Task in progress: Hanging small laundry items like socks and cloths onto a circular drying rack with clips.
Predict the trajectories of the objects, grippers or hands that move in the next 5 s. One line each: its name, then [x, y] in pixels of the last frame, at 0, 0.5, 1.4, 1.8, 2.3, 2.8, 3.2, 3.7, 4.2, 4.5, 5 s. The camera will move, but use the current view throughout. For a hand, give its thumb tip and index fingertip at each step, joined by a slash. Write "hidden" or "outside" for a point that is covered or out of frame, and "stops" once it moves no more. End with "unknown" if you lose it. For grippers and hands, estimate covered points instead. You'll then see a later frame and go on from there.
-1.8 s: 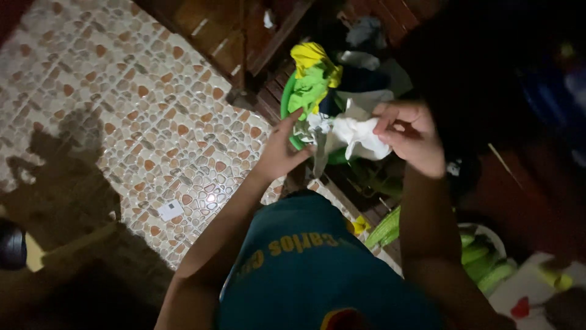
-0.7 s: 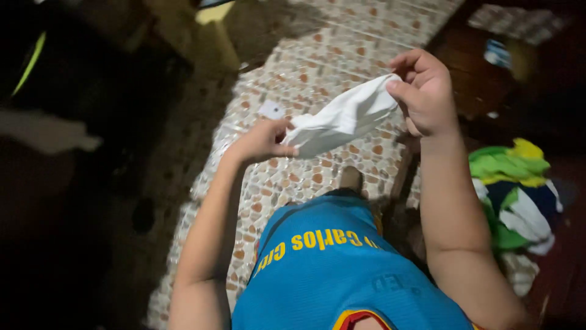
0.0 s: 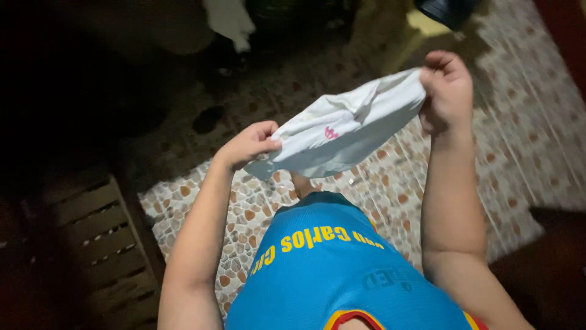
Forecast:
small white garment with pink print: [343, 128] [165, 97] [93, 102] [85, 94] [87, 80] [62, 125] [17, 111] [32, 111] [15, 100] [27, 103] [43, 142]
left hand: [281, 145]/[274, 143] [131, 147]/[128, 148] [44, 159]/[63, 134] [3, 144]/[25, 106] [37, 131]/[34, 113] [22, 112]/[18, 119] [21, 101]/[5, 103] [9, 107]/outside [18, 127]/[3, 96] [44, 110]/[41, 98] outside
right hand: [422, 73]/[430, 58] [196, 42]/[189, 29] [142, 40]/[139, 27] [153, 38]/[150, 27] [147, 31]/[137, 15] [135, 128]/[131, 131] [57, 103]/[44, 76] [43, 84]/[44, 81] outside [2, 85]/[10, 85] [92, 98]/[93, 101]

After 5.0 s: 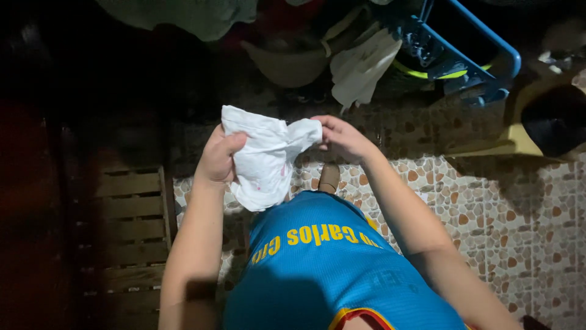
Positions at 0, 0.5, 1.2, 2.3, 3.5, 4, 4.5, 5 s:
small white garment with pink print: [266, 154] [280, 142] [334, 183] [353, 91] [341, 74] [351, 69] [351, 82] [351, 82]
blue plastic clip hanger: [458, 50] [458, 50] [458, 50] [444, 28] [399, 22] [401, 28] [397, 37] [397, 37]
left hand: [241, 139]/[254, 119] [236, 170]/[240, 158] [341, 168]/[336, 164] [359, 82]/[353, 86] [363, 74]/[359, 71] [369, 64]/[369, 64] [340, 87]/[339, 97] [375, 159]/[382, 155]
right hand: [323, 131]/[311, 121] [347, 130]/[348, 103] [354, 175]/[361, 151] [407, 41]/[407, 31] [387, 32]/[403, 35] [390, 35]/[405, 39] [406, 69]/[411, 62] [398, 185]/[402, 181]

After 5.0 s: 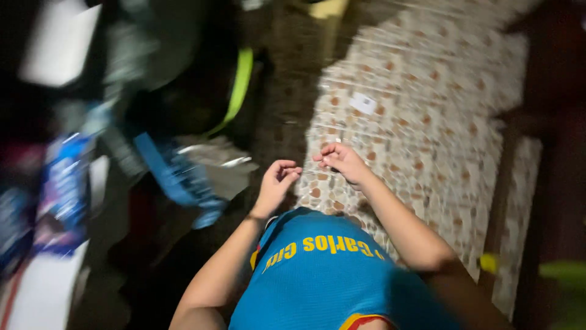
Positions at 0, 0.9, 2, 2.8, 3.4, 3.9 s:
left hand: [295, 174]/[294, 165] [517, 187]/[516, 190] outside outside outside outside
right hand: [325, 159]/[323, 153] [545, 234]/[543, 232] outside outside outside outside

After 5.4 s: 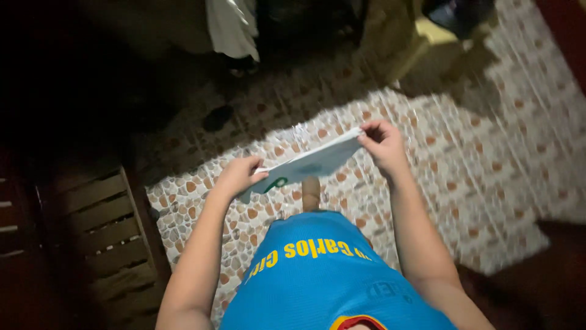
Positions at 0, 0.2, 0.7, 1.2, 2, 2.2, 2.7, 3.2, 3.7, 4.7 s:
small white cloth with green print: [309, 163] [295, 130] [227, 48] outside outside outside outside outside outside outside
left hand: [267, 176]/[257, 169] [243, 154]/[238, 150] [218, 75]/[214, 65] [198, 19]/[196, 17] outside outside outside outside outside outside
right hand: [360, 138]/[362, 128] [338, 105]/[339, 100] [246, 57]/[245, 47] [202, 13]/[205, 5] outside outside outside outside outside outside

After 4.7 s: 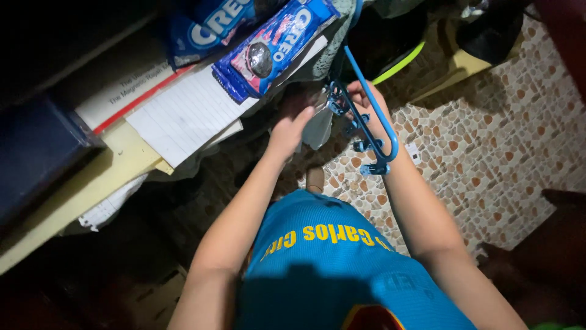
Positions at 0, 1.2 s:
small white cloth with green print: [318, 124] [400, 151]
left hand: [310, 111]/[314, 110] [492, 209]/[485, 211]
right hand: [343, 101]/[349, 89] [491, 242]/[491, 237]

